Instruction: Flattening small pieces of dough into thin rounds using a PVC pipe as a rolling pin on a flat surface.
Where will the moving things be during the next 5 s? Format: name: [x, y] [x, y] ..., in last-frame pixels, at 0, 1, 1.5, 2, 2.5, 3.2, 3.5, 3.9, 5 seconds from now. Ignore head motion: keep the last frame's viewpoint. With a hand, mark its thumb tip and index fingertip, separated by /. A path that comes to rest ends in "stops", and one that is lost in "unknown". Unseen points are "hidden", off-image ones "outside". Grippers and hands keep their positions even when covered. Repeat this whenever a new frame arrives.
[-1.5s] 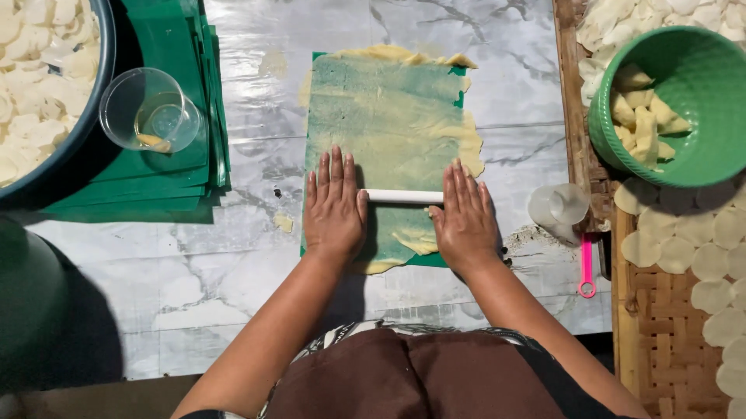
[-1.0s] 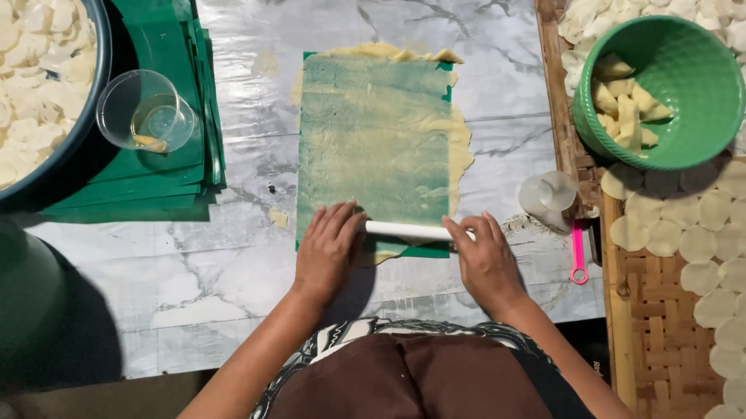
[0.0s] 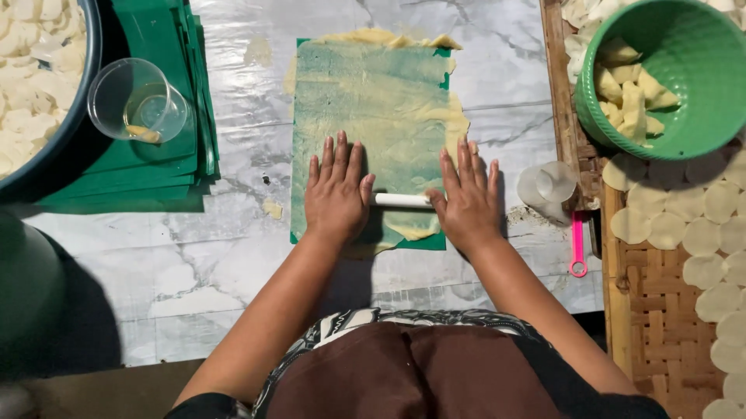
white PVC pipe: [401, 200] [402, 230] [402, 219] [399, 222] [399, 204] [411, 223] [412, 237] [402, 198] [414, 267]
left hand: [367, 175]/[353, 140] [363, 210]/[353, 175] [361, 187]/[349, 149] [359, 195]/[347, 159] [359, 176]/[344, 140] [370, 212]/[359, 176] [373, 237]/[365, 202] [366, 165]/[354, 129] [372, 267]/[370, 235]
right hand: [431, 187]/[449, 148] [457, 245]/[443, 223] [431, 220]/[445, 183] [434, 214]/[449, 181] [434, 189]/[448, 155] [448, 228]/[462, 189] [457, 247]/[451, 217] [425, 180]/[445, 141] [467, 274]/[455, 244]

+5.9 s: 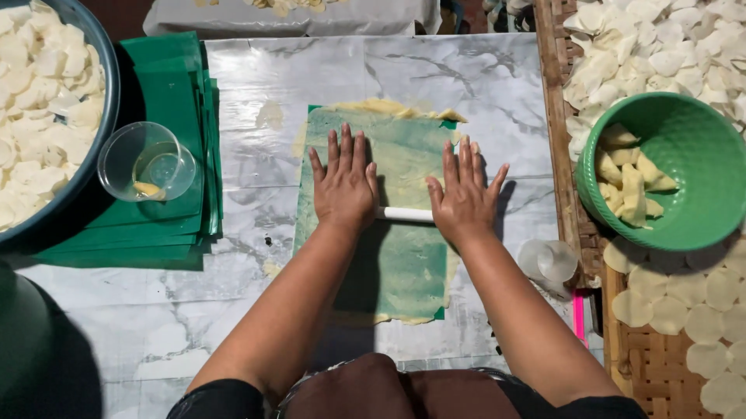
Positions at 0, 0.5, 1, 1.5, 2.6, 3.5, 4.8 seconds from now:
white PVC pipe: [406, 214] [404, 217] [408, 186] [415, 195] [416, 167] [408, 168] [417, 164]
left hand: [372, 167]/[358, 132] [373, 198]/[355, 159] [377, 138]/[363, 102] [386, 161]/[379, 122] [382, 103]/[367, 68] [375, 139]/[364, 96] [391, 175]/[387, 138]
right hand: [431, 179]/[450, 142] [433, 208]/[458, 177] [434, 141]/[461, 107] [442, 175]/[466, 143] [454, 115]/[482, 88] [432, 151]/[467, 116] [462, 113]/[461, 110]

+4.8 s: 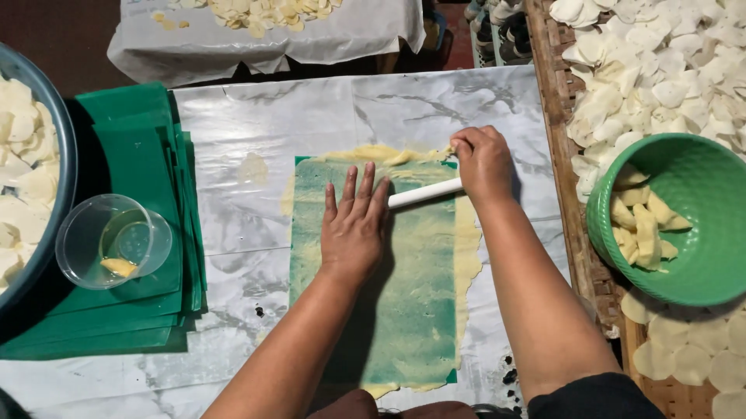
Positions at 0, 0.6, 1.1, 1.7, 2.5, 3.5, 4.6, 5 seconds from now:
white PVC pipe: [411, 197] [413, 202] [417, 214] [417, 199] [428, 174] [420, 183] [353, 201] [345, 170]
left hand: [386, 211]/[380, 172] [381, 213]/[387, 193] [374, 222]/[383, 204] [369, 206]/[377, 189] [409, 150]/[401, 139] [387, 143]/[367, 106] [308, 191]/[290, 159] [288, 130]/[264, 96]
right hand: [456, 142]/[454, 139] [457, 153]/[455, 150] [460, 156]/[462, 142] [467, 157]/[460, 147] [472, 134]/[472, 163] [463, 157]/[466, 161] [363, 203]/[371, 161] [347, 143]/[366, 100]

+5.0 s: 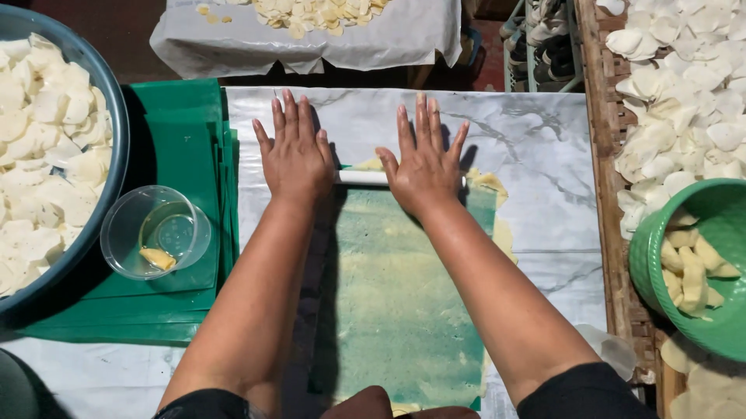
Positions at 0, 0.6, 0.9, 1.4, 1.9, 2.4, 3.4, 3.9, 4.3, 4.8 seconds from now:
white PVC pipe: [375, 178] [374, 176] [376, 203] [404, 238] [408, 285] [407, 327] stops
left hand: [320, 133]/[299, 97] [324, 122]/[296, 83] [319, 172]/[298, 136] [343, 242]/[331, 213] [396, 251]/[380, 212] [385, 336]/[387, 304] [384, 340]/[388, 308] stops
right hand: [380, 150]/[403, 108] [379, 141]/[402, 101] [375, 195]/[404, 150] [441, 247]/[424, 227] [443, 266]/[457, 229] [636, 268]/[634, 261] [672, 257]/[676, 236] [689, 243]/[679, 234] [692, 239]/[694, 233] [727, 252]/[717, 227]

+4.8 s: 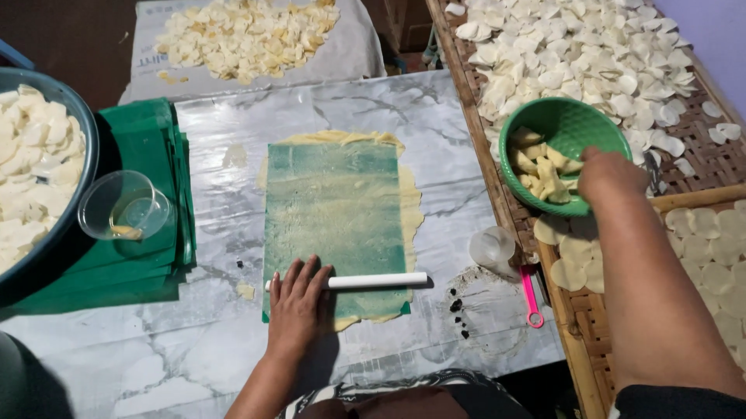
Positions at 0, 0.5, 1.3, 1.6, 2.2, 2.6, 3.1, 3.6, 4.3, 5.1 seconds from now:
white PVC pipe: [346, 282] [344, 289] [309, 276] [319, 278] [373, 282] [377, 293] [371, 278] [372, 283] [373, 275] [376, 273]
small yellow dough lump: hidden [456, 232] [397, 288] [395, 287] [395, 288] [395, 288] [395, 288] hidden hidden hidden
left hand: [327, 294]/[326, 266] [327, 301]/[332, 283] [303, 290]/[298, 273] [312, 289]/[308, 272] [357, 289]/[371, 259] [363, 282]/[353, 254] [358, 262]/[348, 233] [358, 278]/[350, 247] [359, 267]/[347, 235] [354, 252]/[337, 222]
right hand: [596, 175]/[587, 159] [455, 240]/[446, 215] [409, 290]/[401, 277] [404, 279]/[400, 274] [407, 264]/[417, 271] [417, 278]/[417, 261] [403, 254]/[416, 221] [404, 273]/[418, 241] [403, 262]/[418, 229] [400, 252]/[416, 220]

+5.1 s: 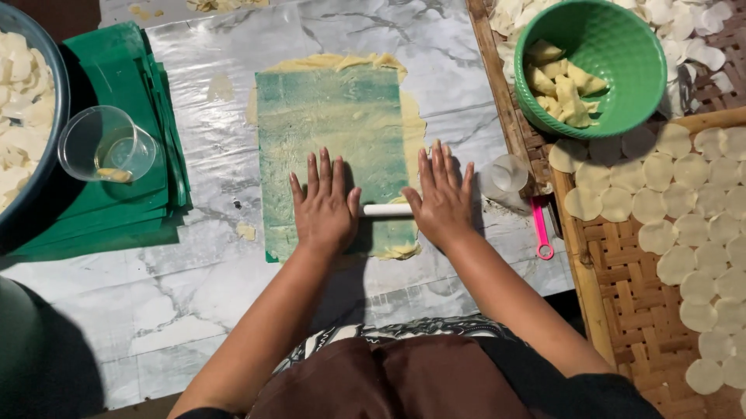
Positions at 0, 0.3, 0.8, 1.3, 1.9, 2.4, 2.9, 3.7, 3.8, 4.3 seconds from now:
white PVC pipe: [380, 211] [383, 243] [374, 190] [369, 227] [365, 220] [370, 245] [368, 232] [370, 166] [372, 174] [376, 206]
left hand: [354, 189]/[334, 155] [345, 253]/[345, 218] [345, 153]/[329, 119] [346, 223]/[333, 188] [347, 221]/[336, 186] [346, 230]/[328, 192] [322, 246]/[331, 222] [341, 134]/[322, 96] [344, 152]/[325, 115] [352, 221]/[338, 182]
right hand: [406, 187]/[424, 150] [419, 261]/[423, 222] [398, 146]/[417, 108] [403, 224]/[423, 185] [397, 221]/[409, 181] [399, 232]/[407, 194] [434, 241]/[416, 218] [390, 124]/[407, 85] [392, 144]/[406, 104] [401, 223]/[420, 180]

